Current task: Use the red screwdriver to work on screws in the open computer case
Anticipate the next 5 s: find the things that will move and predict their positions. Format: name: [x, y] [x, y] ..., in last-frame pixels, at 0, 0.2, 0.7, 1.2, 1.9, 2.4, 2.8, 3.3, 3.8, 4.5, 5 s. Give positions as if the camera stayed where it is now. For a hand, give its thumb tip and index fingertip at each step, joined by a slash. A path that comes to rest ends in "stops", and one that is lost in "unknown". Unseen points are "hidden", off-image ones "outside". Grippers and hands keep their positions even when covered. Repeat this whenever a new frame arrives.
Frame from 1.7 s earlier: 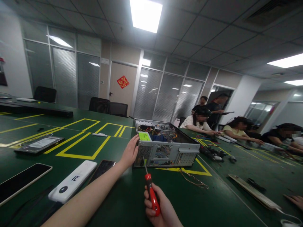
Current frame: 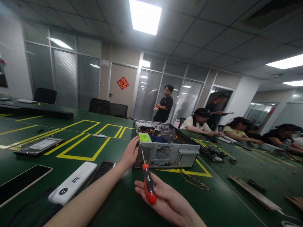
red and black screwdriver: [148, 178] [147, 176] [148, 178] [152, 179] [147, 178] [143, 181] [151, 177] [155, 185] [160, 200] stops
right hand: [153, 190]/[144, 171] [150, 180]/[142, 172] [156, 190]/[145, 171] [153, 180]/[148, 181] [153, 190]/[143, 177] [151, 198]/[140, 175] [153, 186]/[148, 182] [157, 180]/[150, 188] [160, 196]/[155, 201] [159, 194]/[154, 198] [156, 191]/[154, 194]

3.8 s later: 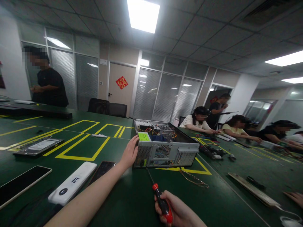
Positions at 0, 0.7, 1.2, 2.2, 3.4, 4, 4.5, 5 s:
red and black screwdriver: [160, 198] [159, 196] [159, 196] [156, 195] [152, 196] [155, 197] [155, 193] [156, 196]
right hand: [160, 195]/[155, 199] [159, 192]/[154, 196] [156, 190]/[154, 193] [156, 198]/[154, 190] [156, 210]/[150, 191] [154, 201]/[151, 195] [155, 198]/[152, 196] [155, 193]/[152, 195]

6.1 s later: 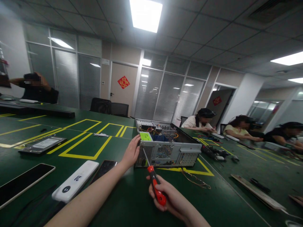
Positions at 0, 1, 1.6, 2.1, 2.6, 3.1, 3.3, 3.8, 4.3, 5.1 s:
right hand: [156, 184]/[149, 177] [155, 173]/[146, 177] [156, 171]/[148, 175] stops

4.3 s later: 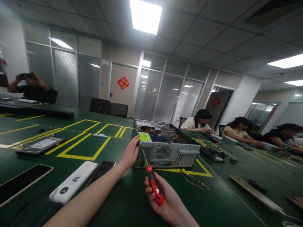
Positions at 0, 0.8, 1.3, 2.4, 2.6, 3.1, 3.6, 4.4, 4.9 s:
red and black screwdriver: [152, 180] [155, 179] [165, 192] [163, 191] [162, 192] stops
right hand: [154, 172]/[147, 178] [156, 171]/[149, 178] [163, 187]/[163, 194] [159, 191]/[163, 193] [162, 184]/[162, 189] [160, 185]/[155, 191] [161, 185]/[158, 190] [161, 189]/[162, 195] [162, 186]/[159, 193]

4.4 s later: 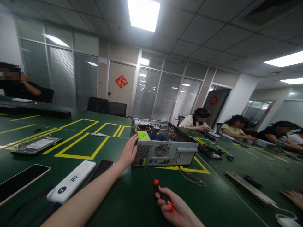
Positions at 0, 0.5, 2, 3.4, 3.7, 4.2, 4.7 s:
red and black screwdriver: [160, 190] [160, 191] [157, 193] [164, 180] [164, 178] stops
right hand: [159, 186]/[160, 192] [161, 184]/[158, 190] [156, 186]/[150, 188] [165, 175]/[161, 177] [165, 172]/[161, 173] stops

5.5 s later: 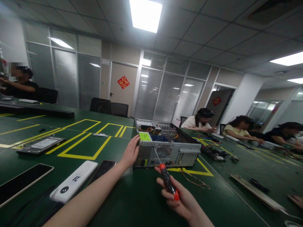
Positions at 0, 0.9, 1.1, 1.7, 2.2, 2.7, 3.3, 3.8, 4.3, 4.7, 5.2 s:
red and black screwdriver: [166, 177] [167, 176] [166, 177] [166, 174] [164, 178] [160, 181] [148, 194] [149, 194] [146, 197] [141, 198] [143, 196]
right hand: [170, 175]/[160, 167] [174, 179]/[165, 178] [170, 176]/[162, 176] [177, 185]/[163, 173] [170, 182]/[158, 175] [167, 188]/[156, 178] [154, 199]/[146, 196] [154, 197]/[147, 196] [147, 202]/[144, 196] [146, 222]/[137, 199] [142, 207]/[138, 200]

